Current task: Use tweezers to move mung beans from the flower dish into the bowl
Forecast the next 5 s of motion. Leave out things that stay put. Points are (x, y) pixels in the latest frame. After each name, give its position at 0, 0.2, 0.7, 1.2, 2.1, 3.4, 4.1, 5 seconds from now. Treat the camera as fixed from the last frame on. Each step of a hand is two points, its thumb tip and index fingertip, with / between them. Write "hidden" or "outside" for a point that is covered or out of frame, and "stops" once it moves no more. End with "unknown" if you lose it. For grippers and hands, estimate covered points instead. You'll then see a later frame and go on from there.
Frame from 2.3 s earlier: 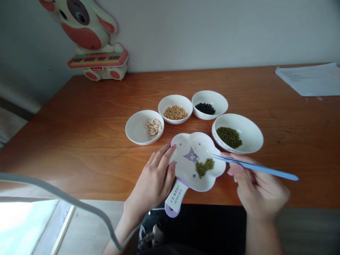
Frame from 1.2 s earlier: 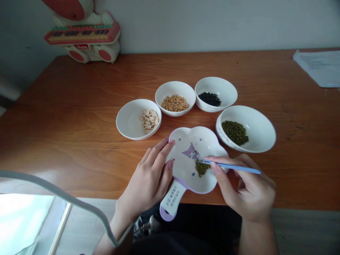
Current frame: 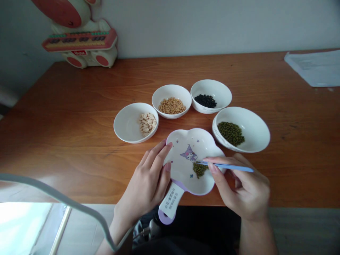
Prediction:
blue tweezers: (225, 166) (224, 166) (317, 176) (268, 181) (228, 174) (224, 179) (216, 172) (257, 178)
left hand: (167, 165)/(173, 144) (167, 165)/(173, 144) (166, 167)/(175, 143) (174, 161)/(180, 129) (176, 171)/(181, 134) (175, 170)/(182, 134) (175, 170)/(182, 134) (174, 169)/(179, 131)
right hand: (211, 167)/(207, 161) (210, 166)/(207, 161) (263, 157)/(280, 148) (236, 169)/(241, 162) (213, 173)/(207, 165) (207, 170)/(202, 161) (203, 166)/(196, 157) (229, 167)/(232, 158)

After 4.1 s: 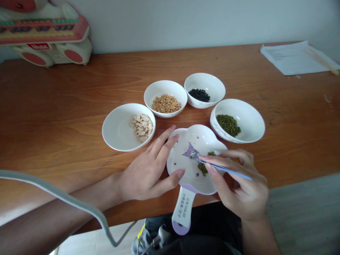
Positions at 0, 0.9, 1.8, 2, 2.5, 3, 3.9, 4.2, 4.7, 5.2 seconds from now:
blue tweezers: (224, 169) (266, 168) (234, 171) (233, 171) (232, 169) (289, 176) (237, 166) (235, 164) (240, 166) (235, 163)
left hand: (180, 172)/(184, 133) (179, 172)/(181, 131) (187, 191)/(177, 127) (186, 190)/(178, 127) unknown
right hand: (209, 164)/(202, 156) (235, 160)/(238, 152) (218, 170)/(213, 163) (216, 168)/(211, 162) (216, 168)/(210, 162) (249, 161)/(255, 153) (222, 162)/(218, 159) (220, 161)/(216, 158) (223, 161)/(219, 158) (220, 161)/(217, 157)

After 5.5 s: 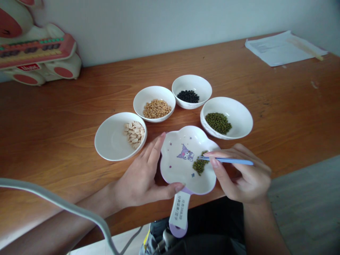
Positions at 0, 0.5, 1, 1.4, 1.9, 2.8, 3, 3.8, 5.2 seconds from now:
blue tweezers: (226, 160) (292, 163) (237, 161) (225, 160) (226, 161) (300, 161) (242, 165) (223, 165) (283, 158)
right hand: (212, 158)/(208, 156) (253, 148)/(261, 138) (220, 160)/(216, 158) (212, 158)/(207, 158) (213, 159)/(207, 158) (268, 147)/(277, 133) (221, 162)/(218, 158) (209, 163)/(204, 159) (248, 150)/(252, 138)

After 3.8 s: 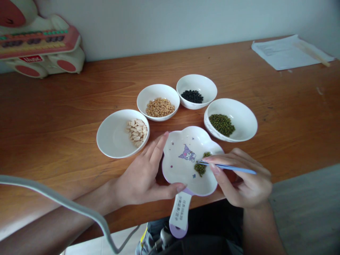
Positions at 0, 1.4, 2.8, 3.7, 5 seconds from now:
blue tweezers: (226, 167) (289, 163) (234, 172) (227, 167) (315, 158)
right hand: (212, 165)/(207, 160) (252, 153)/(257, 141) (217, 166)/(210, 163) (212, 166)/(208, 161) (270, 150)/(277, 138)

